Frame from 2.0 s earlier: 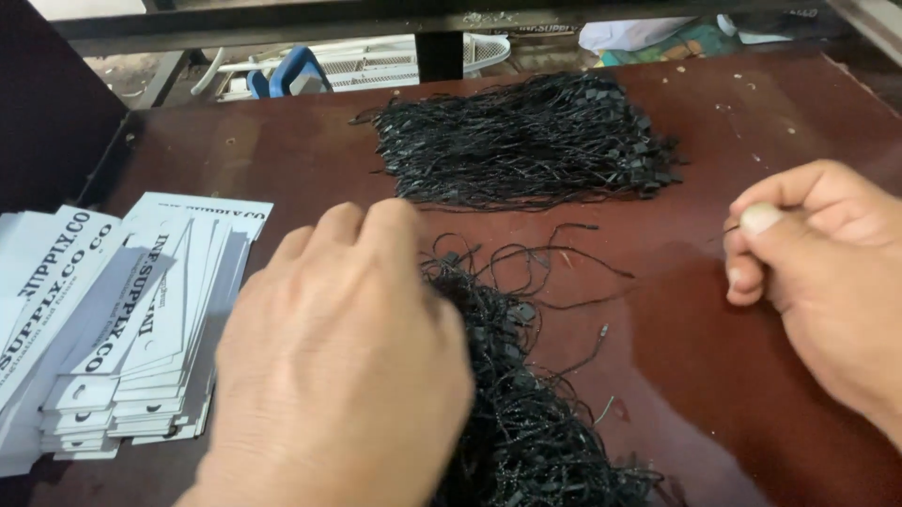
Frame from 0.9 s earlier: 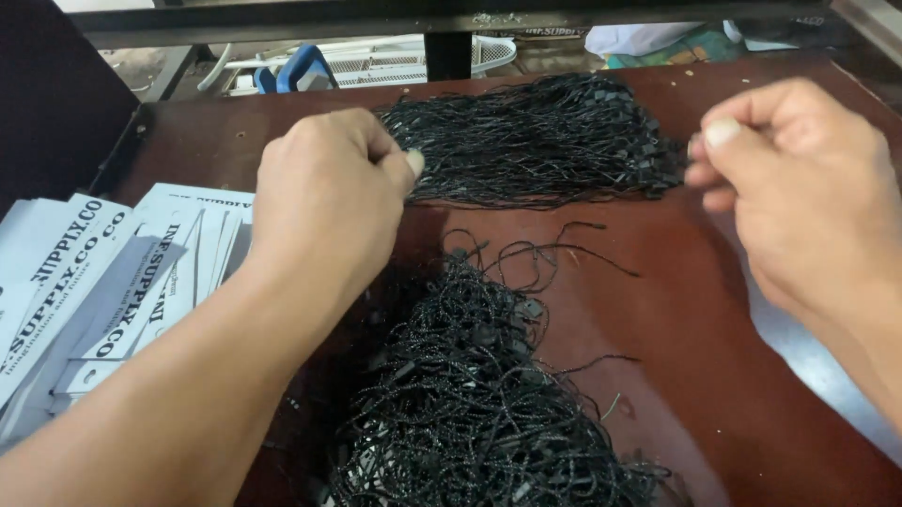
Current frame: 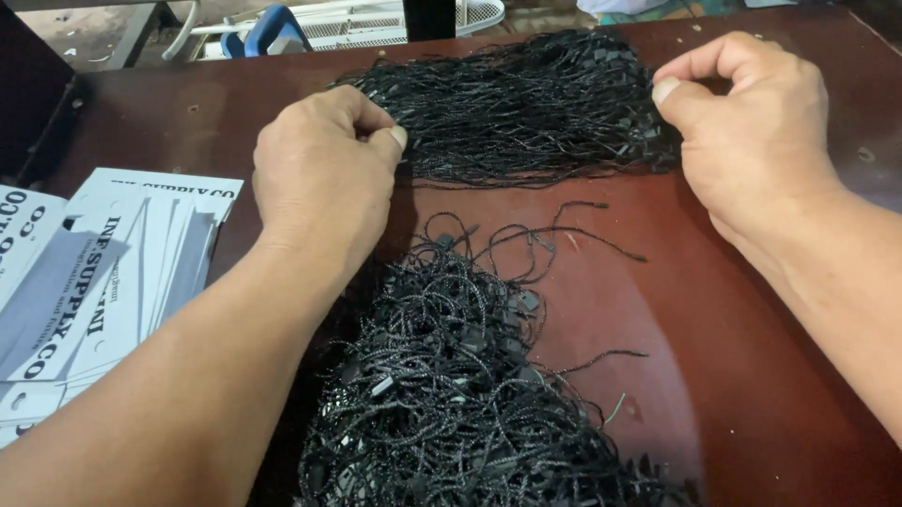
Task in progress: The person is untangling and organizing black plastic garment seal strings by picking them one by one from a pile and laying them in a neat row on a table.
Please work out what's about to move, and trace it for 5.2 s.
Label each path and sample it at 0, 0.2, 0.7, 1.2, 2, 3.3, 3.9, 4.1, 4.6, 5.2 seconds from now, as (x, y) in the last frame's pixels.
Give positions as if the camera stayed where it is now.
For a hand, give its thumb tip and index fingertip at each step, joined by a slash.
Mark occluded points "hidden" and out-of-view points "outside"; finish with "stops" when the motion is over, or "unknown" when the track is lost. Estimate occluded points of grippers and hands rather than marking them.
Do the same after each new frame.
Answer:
black seal string: hidden hidden hidden hidden (602, 407) (642, 322) (658, 283) (661, 295) (619, 301) (631, 267)
left hand: (389, 135)/(393, 148) (386, 137)/(393, 147) (366, 112)/(382, 123) (540, 287)/(542, 301) (546, 295)/(544, 305) (635, 300)/(583, 254) (602, 275)/(611, 310) (610, 285)/(614, 316) (611, 273)/(625, 301) (527, 251)/(543, 286)
right hand: (669, 91)/(661, 88) (666, 90)/(661, 86) (752, 92)/(714, 67) (639, 493)/(563, 402) (623, 410)/(639, 418) (649, 322)/(684, 321) (707, 299)/(693, 292) (670, 347)/(652, 301) (665, 347)/(641, 324) (727, 219)/(699, 223)

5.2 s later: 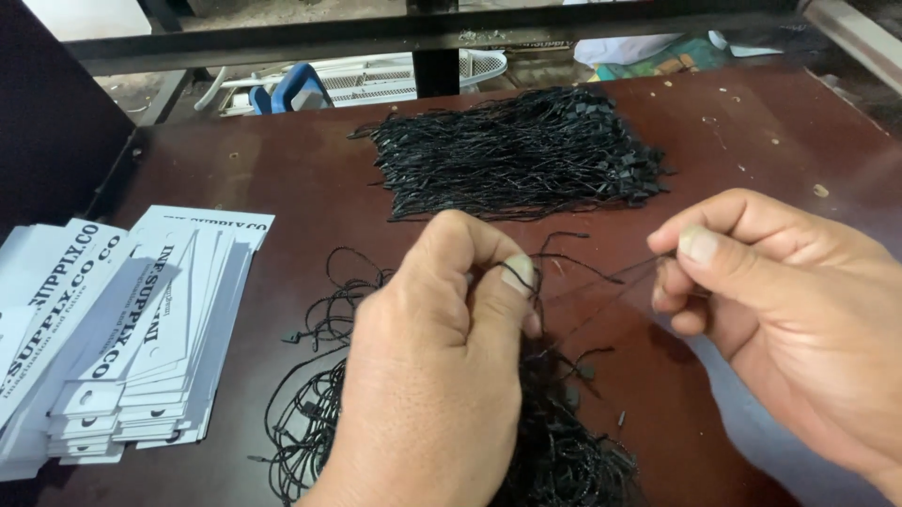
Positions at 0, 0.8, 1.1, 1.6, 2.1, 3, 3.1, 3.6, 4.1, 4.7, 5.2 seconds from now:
black seal string: (599, 282) (654, 253) (629, 262) (638, 277) (643, 266) (640, 281) (654, 268) (647, 264) (673, 257) (657, 251) (548, 157)
left hand: (510, 266)/(523, 294) (621, 277)/(619, 319) (606, 259)/(613, 296) (596, 291)/(610, 313) (571, 300)/(596, 309) (677, 303)/(667, 262) (654, 288)/(640, 323) (538, 357)/(526, 387) (528, 351)/(518, 370) (652, 305)/(653, 334) (403, 167)/(418, 190)
right hand: (682, 243)/(660, 247) (693, 246)/(687, 212) (698, 263)/(692, 235) (658, 242)/(650, 216) (681, 235)/(675, 211) (662, 254)/(676, 251) (662, 241)/(669, 232) (755, 169)/(777, 193) (830, 139)/(835, 187) (695, 200)/(691, 187) (691, 128)/(699, 124)

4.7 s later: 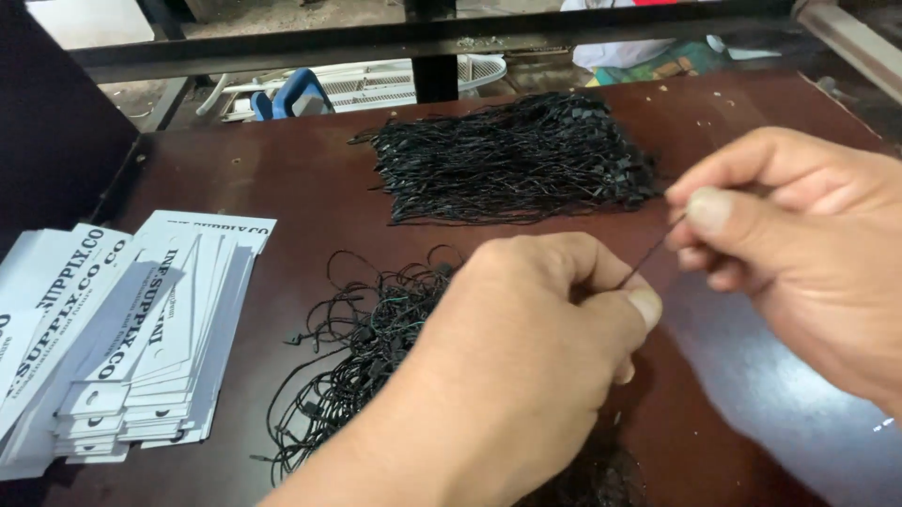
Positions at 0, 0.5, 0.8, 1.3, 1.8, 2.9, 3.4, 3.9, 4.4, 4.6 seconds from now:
black seal string: (648, 255) (543, 164) (525, 155) (517, 161) hidden hidden hidden hidden hidden hidden
left hand: (642, 308)/(643, 335) (401, 174)/(416, 197) (393, 166)/(407, 191) (397, 175)/(409, 183) (381, 187)/(398, 174) (448, 270)/(476, 269) (451, 269)/(477, 273) (449, 275)/(470, 276) (457, 278)/(477, 279) (456, 278)/(479, 284)
right hand: (685, 206)/(682, 192) (683, 135)/(690, 131) (650, 136)/(651, 136) (634, 145)/(631, 142) (633, 179)/(619, 165) (529, 371)/(562, 369) (550, 377)/(586, 380) (544, 406)/(600, 401) (560, 339)/(567, 351) (574, 329)/(581, 332)

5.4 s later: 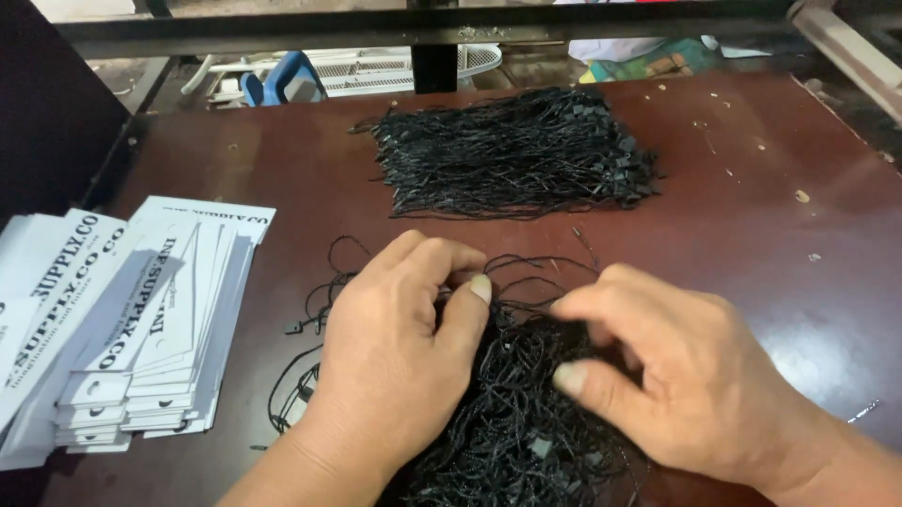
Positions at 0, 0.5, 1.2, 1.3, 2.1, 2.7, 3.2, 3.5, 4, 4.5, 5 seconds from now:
black seal string: hidden hidden hidden hidden hidden hidden (513, 288) (520, 294) (541, 251) (609, 206) (588, 213)
left hand: (476, 281)/(478, 275) (499, 318)/(473, 318) (494, 352)/(479, 339) (502, 343)/(490, 338) (426, 300)/(440, 262) (369, 305)/(376, 326) (497, 275)/(505, 286) (516, 268)/(535, 261) (498, 265)/(475, 184) (432, 298)/(419, 317) (497, 242)/(500, 279)
right hand: (560, 370)/(558, 316) (560, 357)/(560, 337) (569, 348)/(557, 297) (568, 343)/(553, 298) (559, 313)/(533, 264) (570, 321)/(555, 306) (531, 309)/(515, 266) (503, 319)/(507, 287) (569, 225)/(566, 234) (763, 127)/(766, 122) (680, 183)/(675, 180)

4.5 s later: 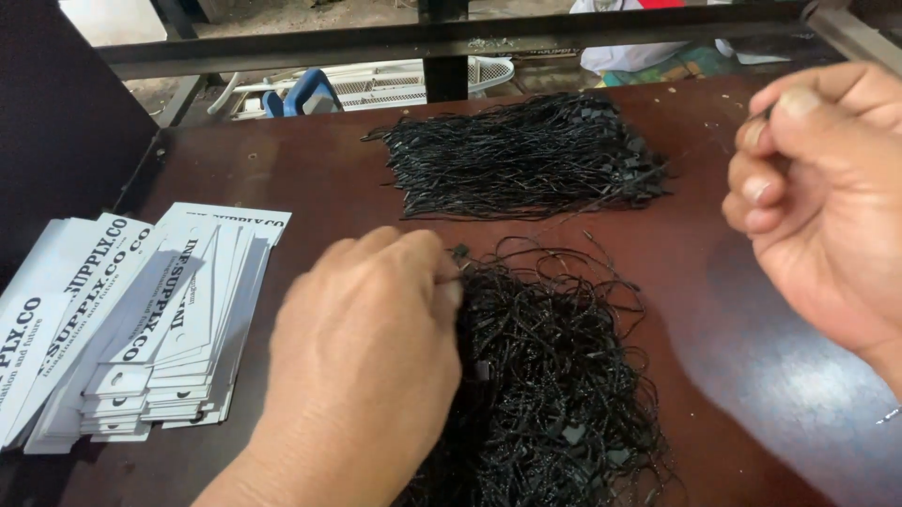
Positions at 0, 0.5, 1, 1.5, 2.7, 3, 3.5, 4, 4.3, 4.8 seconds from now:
black seal string: (613, 194) (593, 203) (549, 179) (537, 144) hidden hidden hidden hidden hidden hidden
black seal string: hidden hidden hidden hidden hidden hidden (502, 267) (485, 269) (543, 265) (580, 186)
left hand: (437, 288)/(426, 308) (500, 230)/(504, 267) (415, 175)/(396, 218) (412, 153)/(412, 170) (488, 285)/(473, 299) (475, 279)/(477, 271) (488, 260)/(472, 274) (484, 247)/(482, 246) (437, 270)/(468, 270) (494, 226)/(511, 273)
right hand: (770, 113)/(772, 107) (688, 174)/(682, 171) (695, 162)/(687, 172) (660, 119)/(660, 121) (573, 315)/(587, 326) (588, 304)/(581, 293) (596, 286)/(589, 270) (506, 276)/(506, 288) (571, 230)/(571, 236) (669, 129)/(661, 131)

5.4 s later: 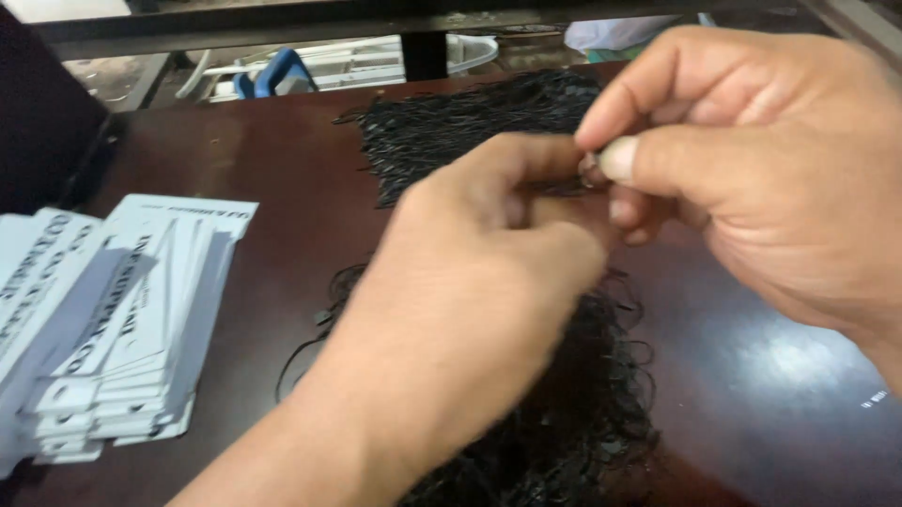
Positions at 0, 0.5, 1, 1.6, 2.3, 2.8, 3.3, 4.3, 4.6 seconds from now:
black seal string: (589, 169) (571, 195) (566, 175) (633, 143) (568, 174) (538, 173) (496, 78) (492, 94) (492, 95)
left hand: (609, 224)/(631, 178) (491, 211)/(492, 172) (552, 207)/(561, 247) (537, 223)/(536, 264) (463, 213)/(467, 230) (391, 200)/(389, 249) (361, 101)/(359, 117) (374, 112)/(381, 120) (358, 113)/(378, 119)
right hand: (600, 161)/(595, 143) (612, 177)/(596, 164) (573, 123)/(592, 123) (747, 51)/(734, 64) (686, 127)/(681, 132) (690, 139)/(694, 133) (625, 51)/(656, 59) (588, 74)/(589, 72) (605, 69)/(600, 66)

